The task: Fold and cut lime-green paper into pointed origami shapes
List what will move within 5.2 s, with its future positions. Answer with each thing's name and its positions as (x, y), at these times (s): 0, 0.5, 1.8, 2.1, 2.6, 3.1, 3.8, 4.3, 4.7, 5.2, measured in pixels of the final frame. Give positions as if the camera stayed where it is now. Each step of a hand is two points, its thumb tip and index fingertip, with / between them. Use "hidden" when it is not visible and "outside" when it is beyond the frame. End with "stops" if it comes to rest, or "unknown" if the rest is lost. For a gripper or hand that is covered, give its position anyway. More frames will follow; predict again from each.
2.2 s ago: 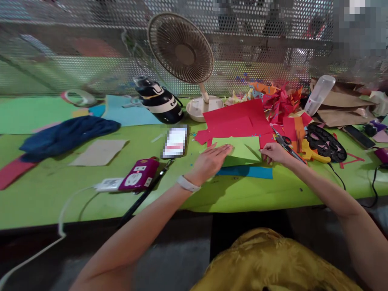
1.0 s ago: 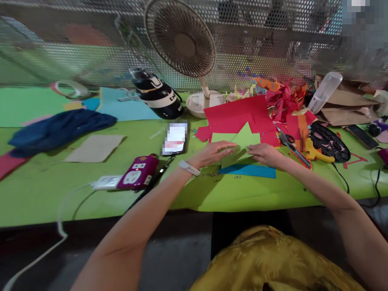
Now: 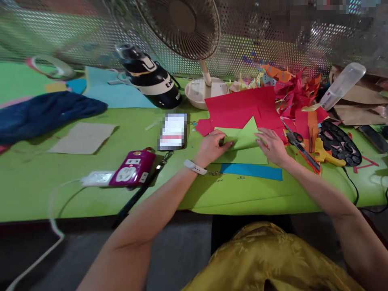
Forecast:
left hand: (234, 142)/(227, 143) (229, 142)/(230, 131) (244, 167)/(248, 146) (243, 169)/(248, 145) (243, 170)/(248, 145) (245, 168)/(249, 146) stops
right hand: (257, 141)/(252, 134) (248, 158)/(246, 145) (248, 158)/(246, 146) (247, 159)/(248, 143) (261, 149)/(257, 137) (247, 165)/(244, 144) (253, 163)/(254, 146) (261, 139)/(262, 140) (252, 144)/(258, 145) (250, 146)/(259, 145)

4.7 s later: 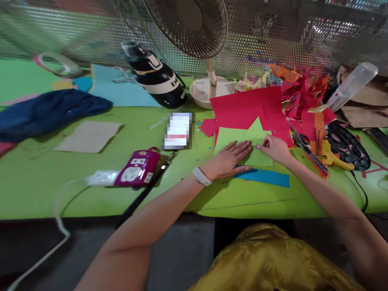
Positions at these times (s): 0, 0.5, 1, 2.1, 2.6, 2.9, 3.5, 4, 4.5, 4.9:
orange and black utility knife: (313, 158) (313, 158) (313, 158) (313, 158) (313, 158) (313, 158) (313, 158) (313, 158) (311, 152) (315, 139)
left hand: (250, 170)/(254, 147) (252, 172)/(253, 147) (252, 171)/(255, 146) (239, 174)/(243, 150) (244, 151)/(233, 154) (257, 151)/(243, 154) (254, 152)/(238, 156) (231, 155)/(213, 159) (255, 160)/(254, 140) (251, 160)/(250, 140)
right hand: (256, 145)/(263, 146) (255, 147)/(264, 146) (268, 147)/(276, 147) (254, 150)/(264, 150) (253, 149)/(264, 151) (252, 150)/(264, 150) (252, 150)/(263, 150) (254, 149)/(263, 151) (302, 153)/(308, 148) (310, 143)/(309, 138)

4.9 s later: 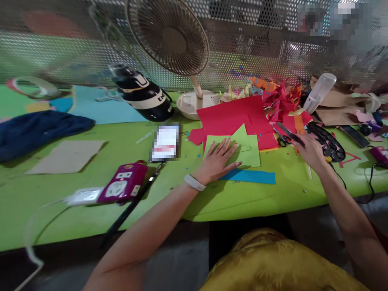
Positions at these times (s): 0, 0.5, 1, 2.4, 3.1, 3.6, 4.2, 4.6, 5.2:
orange and black utility knife: (292, 136) (262, 139) (261, 146) (258, 149) (258, 147) (254, 148) (251, 150) stops
right hand: (292, 142)/(291, 137) (266, 144)/(264, 140) (264, 151)/(260, 149) (261, 153)/(256, 150) (263, 152)/(257, 148) (262, 151)/(250, 147) (261, 153)/(249, 149) (260, 154)/(251, 150) (257, 152)/(250, 148)

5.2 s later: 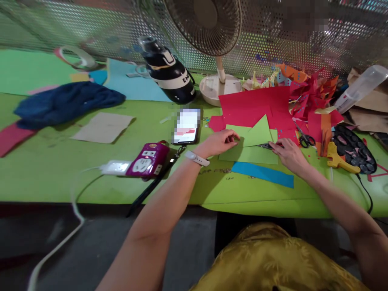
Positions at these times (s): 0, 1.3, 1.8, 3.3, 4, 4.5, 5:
pointed lime-green folded paper: (256, 135) (256, 135) (256, 135) (254, 139) (257, 136) (257, 134) (250, 129)
orange and black utility knife: (270, 146) (261, 149) (259, 148) (270, 171) stops
small lime-green paper strip: hidden hidden hidden hidden (307, 122) (315, 128) (315, 128)
left hand: (238, 143)/(238, 140) (238, 142)/(245, 138) (237, 142)/(245, 138) (243, 144)/(236, 137) (246, 141)/(244, 129) (245, 141)/(245, 131) (236, 129)/(238, 120)
right hand: (275, 150)/(268, 143) (265, 151)/(261, 148) (265, 151)/(257, 148) (264, 164)/(261, 152) (315, 123)/(314, 120) (267, 127)/(264, 118) (264, 127)/(260, 120)

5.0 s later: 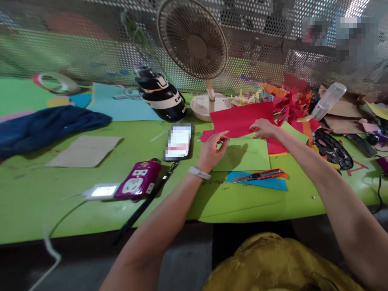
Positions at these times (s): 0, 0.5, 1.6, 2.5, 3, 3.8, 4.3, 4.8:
pointed lime-green folded paper: (241, 140) (241, 127) (241, 137) (231, 141) (232, 141) (222, 137) (235, 142) (248, 135)
left hand: (228, 141)/(229, 132) (223, 132)/(226, 136) (222, 135)/(234, 146) (230, 140)/(228, 139) (230, 140)/(229, 139) (221, 135)/(218, 134) (218, 132)/(224, 135) (208, 127)/(217, 131)
right hand: (254, 137)/(250, 131) (251, 127)/(254, 125) (259, 145)/(252, 144) (243, 151)/(250, 155) (243, 154)/(249, 155) (249, 151)/(255, 154) (243, 155)/(255, 158) (250, 144)/(253, 149)

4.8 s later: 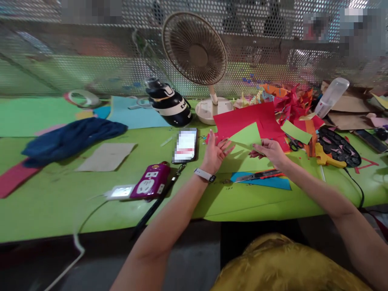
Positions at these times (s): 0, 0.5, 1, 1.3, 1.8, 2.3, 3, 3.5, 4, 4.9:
pointed lime-green folded paper: (249, 136) (240, 143) (241, 138) (243, 140) (248, 151) (249, 152) (248, 152) (244, 152) (248, 152) (249, 154)
left hand: (211, 130)/(220, 133) (231, 139)/(230, 143) (236, 142)/(234, 146) (240, 145)/(238, 150) (246, 157)/(243, 147) (248, 160)/(246, 160) (246, 157)/(242, 160) (230, 161)/(226, 162) (255, 168)/(254, 151) (260, 178)/(254, 154)
right hand: (251, 144)/(254, 149) (251, 153)/(251, 157) (266, 152)/(253, 154) (258, 155)/(250, 150) (257, 157)/(256, 159) (258, 158)/(257, 159) (254, 158)/(256, 158) (256, 157)/(258, 158) stops

